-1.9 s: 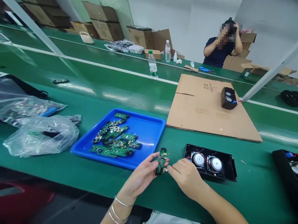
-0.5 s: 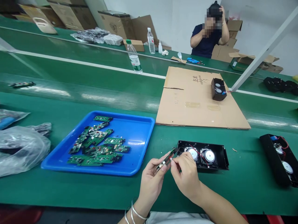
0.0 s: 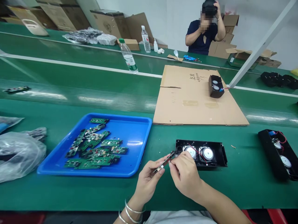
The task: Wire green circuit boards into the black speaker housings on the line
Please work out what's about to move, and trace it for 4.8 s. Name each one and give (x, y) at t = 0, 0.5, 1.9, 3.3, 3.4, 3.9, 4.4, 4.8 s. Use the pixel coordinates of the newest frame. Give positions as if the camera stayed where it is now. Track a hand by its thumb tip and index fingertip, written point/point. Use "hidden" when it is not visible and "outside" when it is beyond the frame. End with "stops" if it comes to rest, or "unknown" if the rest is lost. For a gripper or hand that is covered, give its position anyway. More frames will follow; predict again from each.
green circuit board: (163, 164) (167, 158) (199, 157) (197, 162) (196, 162) (195, 159) (200, 155) (200, 156)
left hand: (162, 170)/(161, 167) (165, 168)/(161, 166) (195, 163)/(194, 153) (194, 163)/(198, 160) (194, 163)/(197, 160) (192, 162)/(191, 158) (193, 158)/(193, 153) (193, 160)/(194, 155)
right hand: (172, 162)/(171, 173) (170, 162)/(168, 168) (200, 157)/(197, 159) (197, 158)/(194, 156) (197, 157)/(194, 155) (203, 149)/(200, 150) (200, 156)/(195, 158) (200, 156)/(197, 161)

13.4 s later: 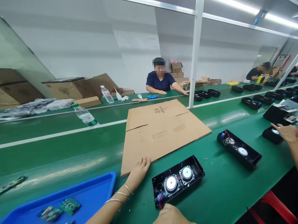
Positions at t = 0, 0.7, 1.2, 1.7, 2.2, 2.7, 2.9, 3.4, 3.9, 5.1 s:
green circuit board: (70, 206) (70, 206) (70, 206) (70, 206) (70, 206) (70, 206) (70, 206) (80, 189) (82, 186) outside
blue plastic tray of circuit boards: (63, 205) (63, 205) (63, 205) (63, 205) (63, 205) outside outside outside stops
flat cardboard sheet: (161, 131) (159, 126) (151, 128) (154, 124) (151, 128) stops
left hand: (141, 166)/(150, 161) (145, 161)/(147, 154) (122, 183)/(124, 173) (140, 147)/(131, 147) (124, 160)/(117, 158) (125, 183)/(122, 181) (132, 174)/(128, 172) (94, 189)/(96, 180) (101, 186)/(106, 174) outside/(137, 219)
right hand: (171, 193)/(172, 188) outside (148, 217)/(142, 213) (151, 216)/(149, 213) (151, 219)/(148, 217) (149, 219)/(145, 220) (150, 219)/(144, 217) (151, 219)/outside (156, 207)/(153, 215) outside

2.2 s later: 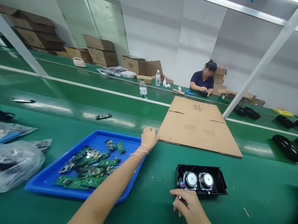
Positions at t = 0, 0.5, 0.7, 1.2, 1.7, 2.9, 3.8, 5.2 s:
green circuit board: (121, 147) (121, 147) (121, 147) (135, 143) (147, 144) (160, 200) (163, 218) (175, 190)
blue plastic tray of circuit boards: (91, 164) (107, 161) (116, 157) (100, 163) stops
left hand: (158, 138)/(154, 133) (152, 156)/(150, 153) (159, 152)/(156, 149) (135, 147)/(137, 142) (145, 149)/(148, 142) (157, 211)/(167, 194) outside/(160, 211) (172, 197)/(174, 186)
right hand: (172, 201)/(167, 197) (170, 200)/(164, 197) (171, 200)/(165, 195) (175, 202)/(171, 209) (182, 195)/(176, 200) (163, 201)/(161, 209) (206, 215)/(203, 204) (181, 194)/(176, 198)

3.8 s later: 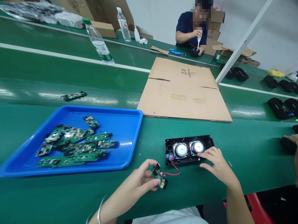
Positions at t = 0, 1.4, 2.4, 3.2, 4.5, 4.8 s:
green circuit board: (159, 177) (169, 155) (165, 155) (165, 153) (171, 154) (167, 154)
left hand: (161, 178)/(159, 168) (168, 157)/(169, 148) (170, 155)/(177, 143) (163, 154)/(169, 144) (170, 152)/(170, 145) (170, 150)/(170, 144)
right hand: (199, 163)/(197, 157) (177, 153)/(173, 157) (175, 152)/(175, 159) (176, 156)/(175, 148) (181, 154)/(177, 158) (181, 154)/(178, 158)

